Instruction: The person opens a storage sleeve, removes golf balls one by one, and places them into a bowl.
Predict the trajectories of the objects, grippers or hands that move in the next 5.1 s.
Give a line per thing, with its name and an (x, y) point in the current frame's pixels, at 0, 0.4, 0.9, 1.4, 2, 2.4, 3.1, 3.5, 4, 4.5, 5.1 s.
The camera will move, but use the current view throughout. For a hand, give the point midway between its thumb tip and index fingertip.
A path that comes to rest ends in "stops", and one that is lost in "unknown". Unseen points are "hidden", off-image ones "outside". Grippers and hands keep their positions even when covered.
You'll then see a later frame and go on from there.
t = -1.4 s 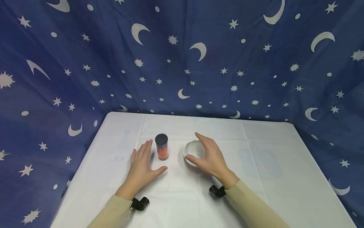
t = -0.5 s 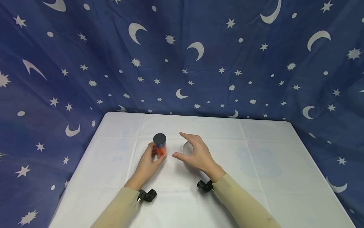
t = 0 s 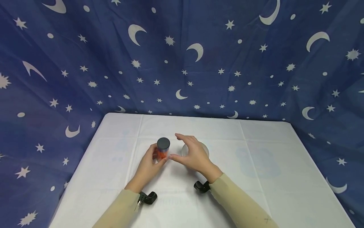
clear plastic storage sleeve: (163, 151) (164, 155) (164, 158) (163, 158) (162, 157) (163, 160) (161, 160) (162, 161) (163, 162) (160, 159) (159, 160)
black sleeve cap: (163, 143) (171, 148) (177, 151) (176, 152) (177, 156) (178, 160) (177, 157) (177, 159) (178, 163) (189, 150) (209, 146)
blue golf ball: (163, 149) (167, 152) (170, 154) (169, 154) (170, 156) (171, 160) (169, 158) (170, 159) (171, 161) (167, 158) (166, 159)
orange golf ball: (162, 153) (163, 155) (164, 158) (163, 158) (162, 157) (163, 160) (161, 160) (162, 160) (163, 162) (159, 159) (157, 160)
left hand: (164, 151) (166, 155) (166, 157) (166, 157) (165, 157) (165, 161) (166, 161) (165, 160) (166, 163) (162, 159) (161, 161)
right hand: (172, 145) (171, 147) (173, 153) (173, 154) (175, 158) (177, 162) (173, 159) (175, 162) (177, 167) (189, 152) (207, 148)

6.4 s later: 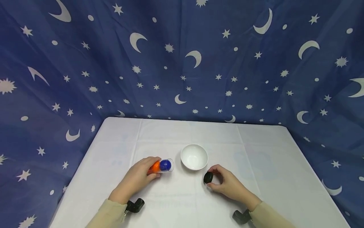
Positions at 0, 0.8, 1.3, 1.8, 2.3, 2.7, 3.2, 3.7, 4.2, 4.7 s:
clear plastic storage sleeve: (158, 167) (159, 165) (160, 166) (161, 166) (164, 167) (166, 167) (167, 166) (166, 164) (165, 161) (164, 159)
black sleeve cap: (208, 177) (197, 183) stops
blue golf ball: (166, 165) (166, 164) (168, 164) (169, 164) (174, 165) (177, 166) (178, 164) (178, 163) (177, 161) (182, 162)
orange golf ball: (156, 167) (157, 166) (158, 166) (159, 166) (163, 167) (165, 167) (167, 166) (166, 163) (165, 161) (170, 160)
right hand: (207, 178) (197, 183) (199, 175) (197, 165) (191, 163) (188, 163) (185, 165) (183, 165) stops

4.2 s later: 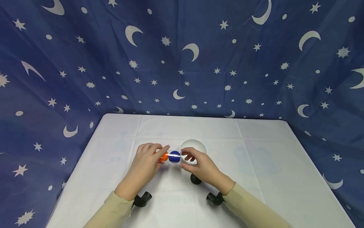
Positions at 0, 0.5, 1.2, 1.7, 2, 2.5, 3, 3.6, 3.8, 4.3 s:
blue golf ball: (175, 156) (179, 157) (181, 157) (190, 151) (188, 151) (184, 152) (195, 153) stops
left hand: (166, 155) (165, 153) (165, 155) (163, 155) (162, 154) (160, 155) (161, 155) (159, 157) (160, 157) (163, 156)
right hand: (180, 159) (179, 159) (181, 160) (189, 154) (188, 153) (184, 154) (190, 151) (185, 151) (185, 152) (186, 157)

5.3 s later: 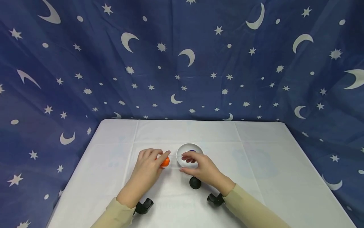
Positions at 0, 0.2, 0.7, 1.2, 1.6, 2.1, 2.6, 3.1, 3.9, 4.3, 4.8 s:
orange golf ball: (164, 161) (169, 160) (181, 162) (181, 162) (182, 161) (187, 154) (182, 155) (182, 157) (187, 162) stops
orange golf ball: hidden (157, 157) (168, 161) (169, 162) (165, 161) (159, 162) (152, 163) hidden hidden hidden hidden
left hand: (166, 160) (165, 159) (164, 160) (163, 161) (161, 161) (160, 162) (159, 162) (159, 162) (160, 162) (162, 163) (164, 164)
right hand: (181, 163) (180, 163) (179, 164) (180, 164) (181, 162) (187, 154) (181, 155) (182, 156) (184, 159) (181, 163) (179, 166)

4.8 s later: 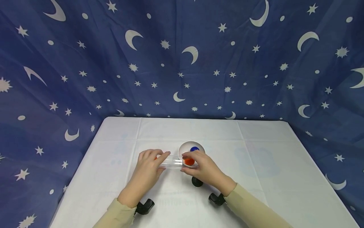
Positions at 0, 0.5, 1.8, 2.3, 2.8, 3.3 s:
orange golf ball: hidden (162, 160) (188, 155) (186, 151) (183, 152) (185, 157)
left hand: (167, 161) (167, 160) (161, 160) stops
right hand: (181, 163) (181, 164) (187, 156) (186, 152) (181, 153) (186, 152)

